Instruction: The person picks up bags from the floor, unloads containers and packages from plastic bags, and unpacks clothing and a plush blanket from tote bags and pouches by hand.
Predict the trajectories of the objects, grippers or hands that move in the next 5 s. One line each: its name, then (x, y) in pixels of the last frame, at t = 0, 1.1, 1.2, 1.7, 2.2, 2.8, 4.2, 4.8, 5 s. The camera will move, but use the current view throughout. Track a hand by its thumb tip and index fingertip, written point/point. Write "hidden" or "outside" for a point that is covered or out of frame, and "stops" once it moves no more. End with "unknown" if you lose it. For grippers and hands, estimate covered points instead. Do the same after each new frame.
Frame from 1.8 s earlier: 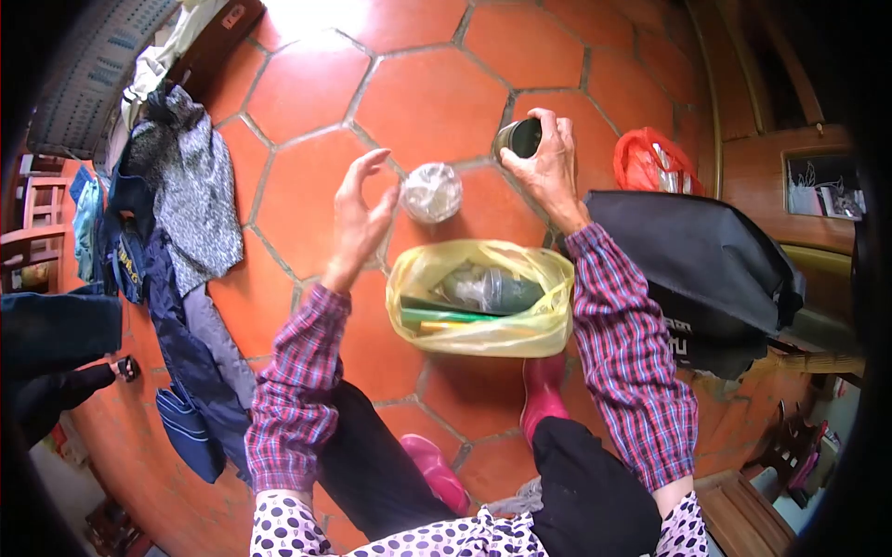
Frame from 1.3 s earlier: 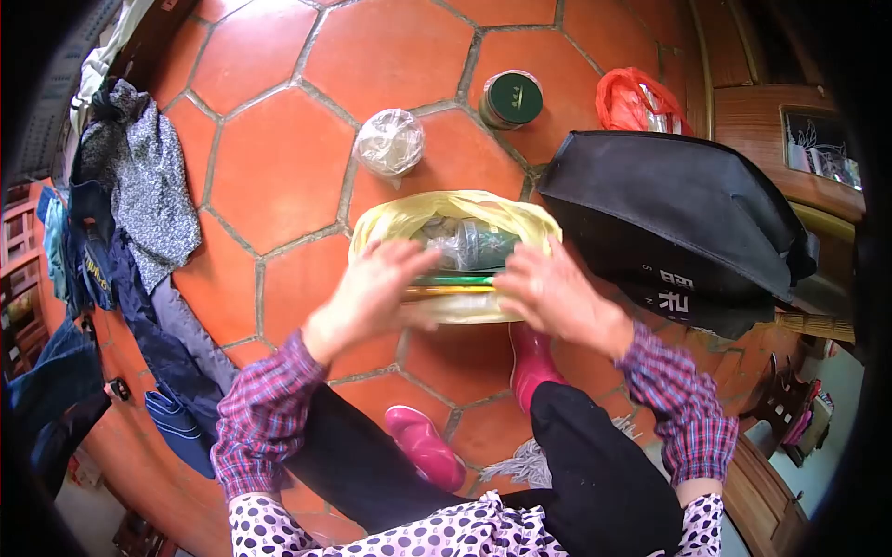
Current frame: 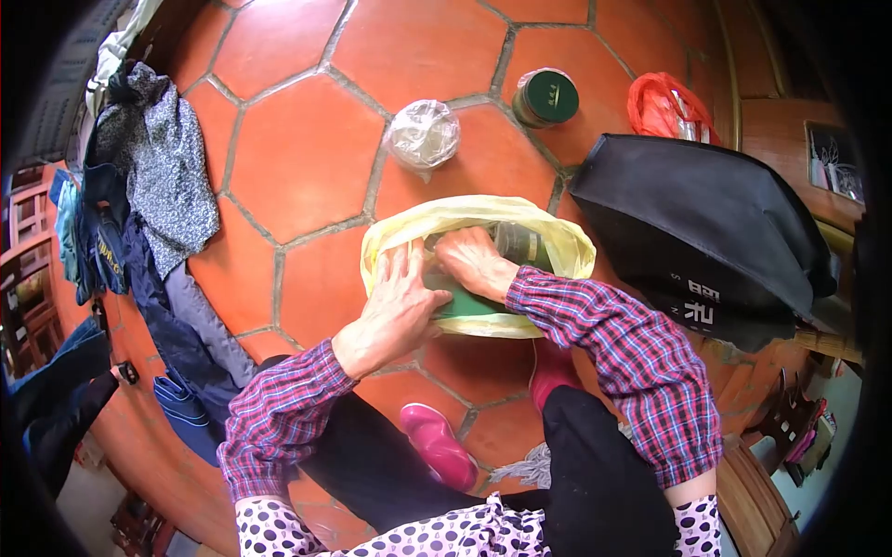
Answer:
yellow plastic bag of packages: (477, 267) (502, 254) (515, 227) (538, 156) (538, 156) (538, 156) (538, 156) hidden hidden
left hand: (435, 329)/(449, 290) (421, 287)/(438, 259) (425, 262)/(443, 235) (495, 244)/(497, 172) (680, 309)/(733, 284) (786, 305)/(787, 304) unknown
right hand: (453, 263)/(453, 257) (545, 262)/(530, 251) (547, 256)/(536, 238) (745, 364)/(768, 363) (808, 348)/(816, 341) (788, 298)/(790, 296) unknown

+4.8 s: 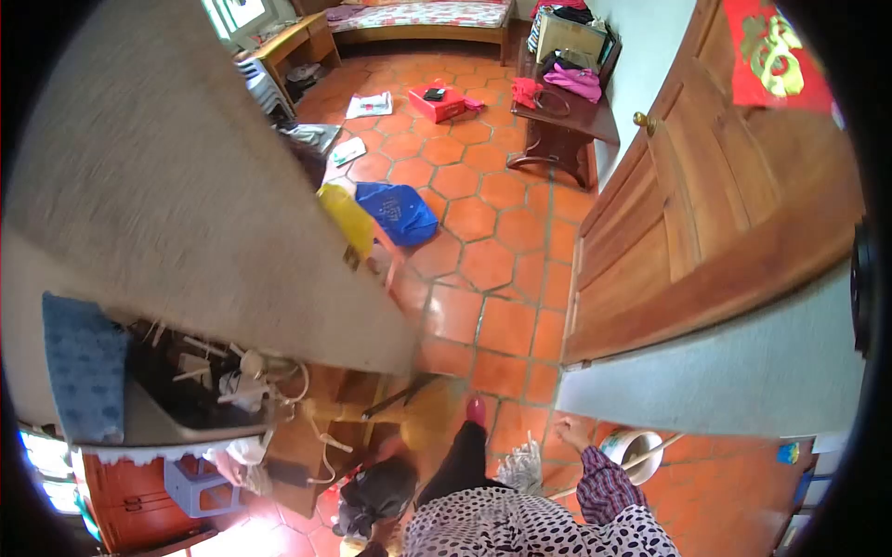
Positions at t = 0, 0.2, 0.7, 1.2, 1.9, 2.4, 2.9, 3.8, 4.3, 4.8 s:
translucent white and red plastic bag: (369, 104) (369, 104) (369, 104) (369, 104) (369, 104) (369, 104) (369, 104) (363, 100) (361, 120) (359, 149)
left hand: (396, 514)/(397, 516) (407, 468)/(409, 470) (424, 333)/(423, 334) (423, 243)/(424, 248) (412, 149)/(411, 155) (407, 114)/(406, 120) (371, 117)/(371, 122) (354, 89)/(356, 87) (359, 108)/(360, 110) (362, 134)/(358, 138)
right hand: (553, 426)/(554, 426) (590, 416)/(589, 416) (572, 292)/(573, 296) (523, 113)/(526, 100) (551, 118)/(554, 116) (453, 94)/(453, 97) (392, 102)/(402, 105) (365, 75)/(364, 78) (380, 114)/(380, 115) (352, 156)/(347, 152)

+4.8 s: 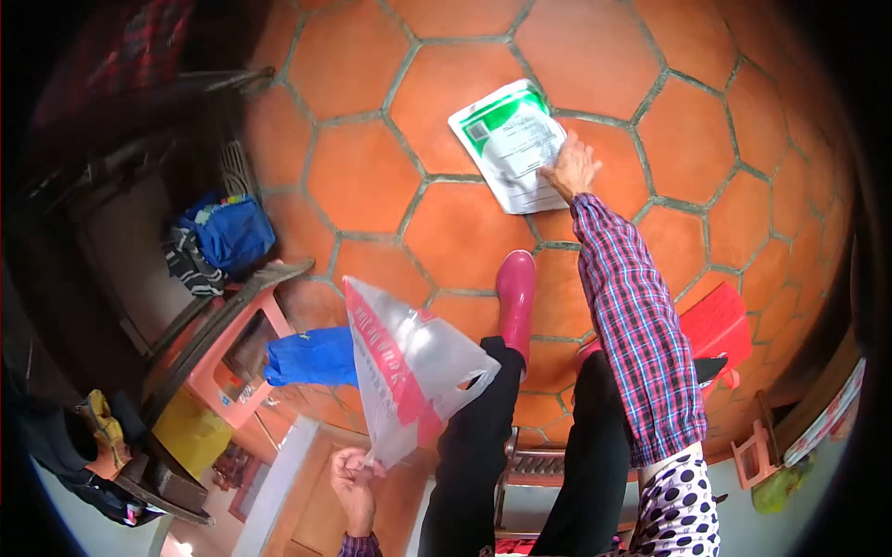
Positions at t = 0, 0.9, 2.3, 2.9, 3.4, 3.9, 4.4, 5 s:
translucent white and red plastic bag: (411, 369) (593, 279) hidden (666, 324) (673, 298) (679, 259) (682, 271) (702, 259)
white and green pouch: (513, 146) (615, 353) hidden (671, 374) (672, 359) (688, 316) (699, 325) (722, 336)
folded pink plastic bag: (681, 364) (681, 364) (705, 366) (710, 321) (709, 326) (707, 333) (718, 341) (748, 358)
small black plastic bag with white lettering: (709, 370) (709, 370) (709, 370) (713, 374) (717, 378) (729, 361) (747, 373) (762, 381)
red tote bag with boxes: (714, 334) (714, 334) (714, 334) (714, 334) (714, 334) (679, 288) (727, 332) (738, 344)
left hand: (372, 468)/(365, 452) (599, 368)/(577, 338) unknown
right hand: (541, 172)/(567, 138) (669, 382)/(666, 369) (691, 381)/(690, 372) (688, 339)/(681, 336) (690, 376)/(689, 368) (697, 329)/(687, 325) (712, 361)/(713, 359) (726, 371)/(722, 366)

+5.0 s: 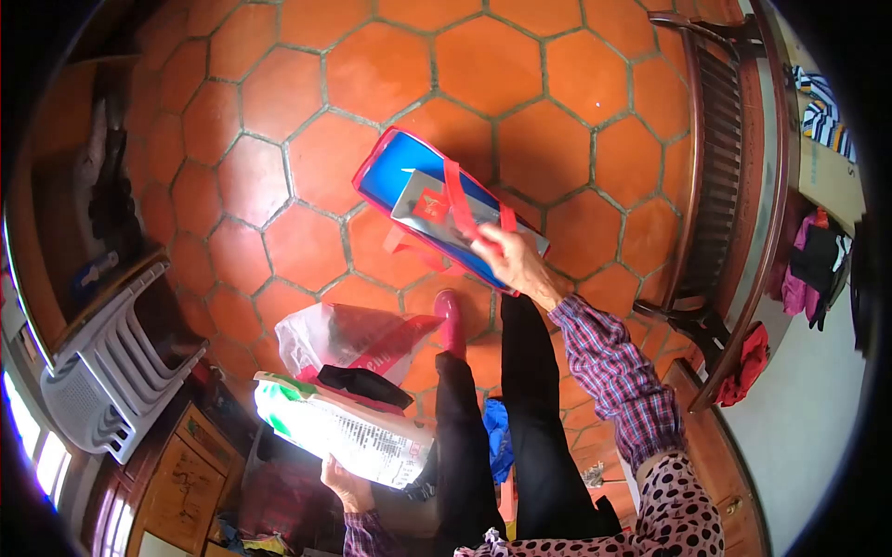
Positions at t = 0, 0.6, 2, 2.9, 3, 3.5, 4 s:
translucent white and red plastic bag: (348, 341) (335, 388) (565, 542) (730, 463) (738, 455) (749, 423) (724, 406)
white and green pouch: (344, 430) (347, 453) outside (772, 537) (778, 525) (784, 518) (761, 484)
small black plastic bag with white lettering: (365, 384) (355, 414) (376, 354) (657, 469) (669, 470) (717, 454) (701, 429)
red tote bag with boxes: (446, 212) (405, 239) (768, 492) (794, 342) (791, 340) (788, 351) (779, 340)
coiled brown cable: hidden hidden hidden (772, 378) (772, 378) (772, 378) (753, 358)
left hand: (327, 455)/(333, 430) (335, 474)/(342, 454) (654, 497)/(645, 455) (751, 444)/(761, 434) (753, 446)/(764, 437) (751, 472)/(770, 470) (730, 511)/(748, 521)
right hand: (482, 244)/(483, 241) (424, 293)/(412, 284) unknown

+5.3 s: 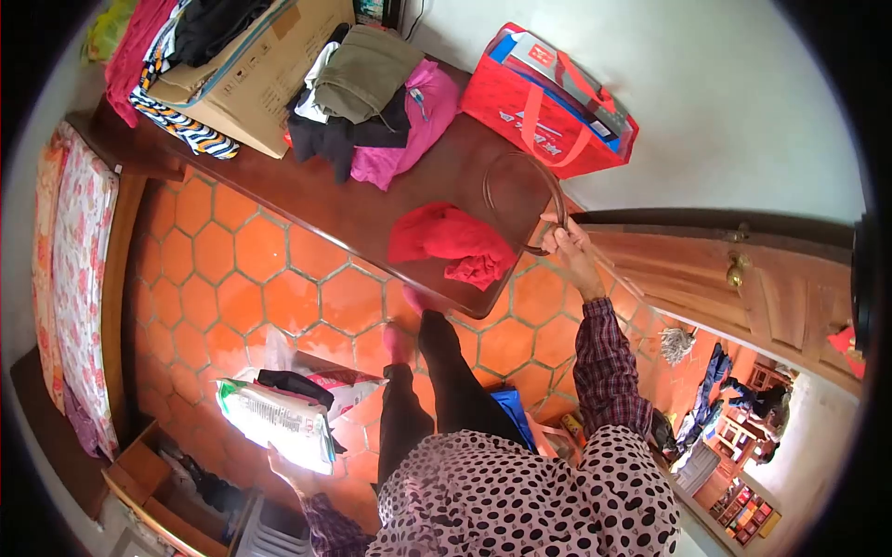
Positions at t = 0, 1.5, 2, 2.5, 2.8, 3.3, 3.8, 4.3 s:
translucent white and red plastic bag: (323, 376) (662, 412) (698, 406) (720, 402) (718, 402) (724, 395) (724, 406) (713, 424)
white and green pouch: (276, 422) (647, 428) (709, 407) (723, 397) (735, 389) (741, 383) (737, 397) (722, 417)
small black plastic bag with white lettering: (295, 386) (632, 433) (699, 418) (714, 408) (726, 401) (734, 394) (730, 408) hidden
coiled brown cable: (524, 203) (560, 439) (611, 425) (648, 421) (679, 421) (690, 415) (657, 451) (698, 467)
left hand: (282, 442)/(278, 426) (647, 415)/(641, 408) (713, 397)/(708, 394) (729, 386)/(722, 387) (740, 381)/(733, 381) (745, 378)/(740, 377) (743, 391)/(738, 390) (726, 412)/(722, 410)
right hand: (557, 230)/(544, 216) (570, 446)/(565, 448) (626, 430)/(620, 431) (658, 427)/(652, 427) (689, 429)/(687, 428) (703, 430)/(701, 429) (685, 459)/(687, 456) (712, 432)/(708, 427)

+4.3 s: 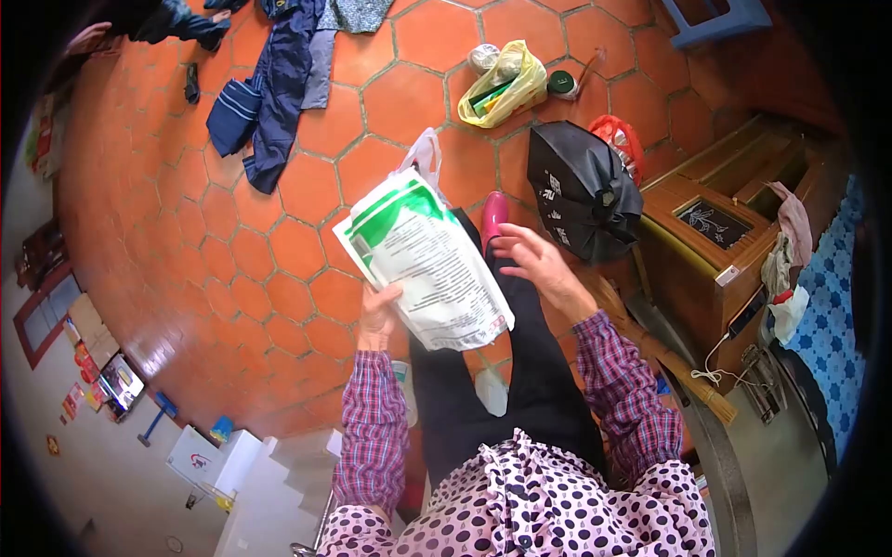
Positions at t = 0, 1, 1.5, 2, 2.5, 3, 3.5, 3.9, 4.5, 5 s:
translucent white and red plastic bag: (422, 157) (383, 92) (371, 60) (449, 57) (388, 108) (372, 111) (380, 108) (382, 111) (384, 122) (396, 118)
white and green pouch: (424, 263) (421, 142) (494, 137) (548, 125) (540, 56) (439, 21) (439, 21) (439, 21) hidden hidden
folded pink plastic bag: hidden hidden (416, 137) (431, 140) (442, 101) (397, 20) stops
small black plastic bag with white lettering: hidden hidden hidden hidden (469, 111) (443, 98) stops
dark plastic packet: hidden hidden hidden hidden hidden (384, 102) (393, 108) (397, 107) (395, 123) (404, 124)
left hand: (396, 284)/(396, 253) (402, 168)/(410, 158) (389, 116)/(387, 111) (422, 121)/(425, 108) (370, 124)/(376, 127) (354, 137)/(363, 139) (335, 126)/(342, 130) (382, 124)/(386, 106) (381, 128)/(377, 123) (383, 146)/(388, 142)
right hand: (517, 243)/(503, 228) (441, 190)/(456, 167) (512, 180)/(514, 172) (555, 164)/(561, 157) (550, 82)/(559, 80) (435, 52)/(456, 54) (416, 126)/(421, 112) (405, 132)/(415, 118) (408, 135)/(415, 123) (420, 140)/(429, 126)

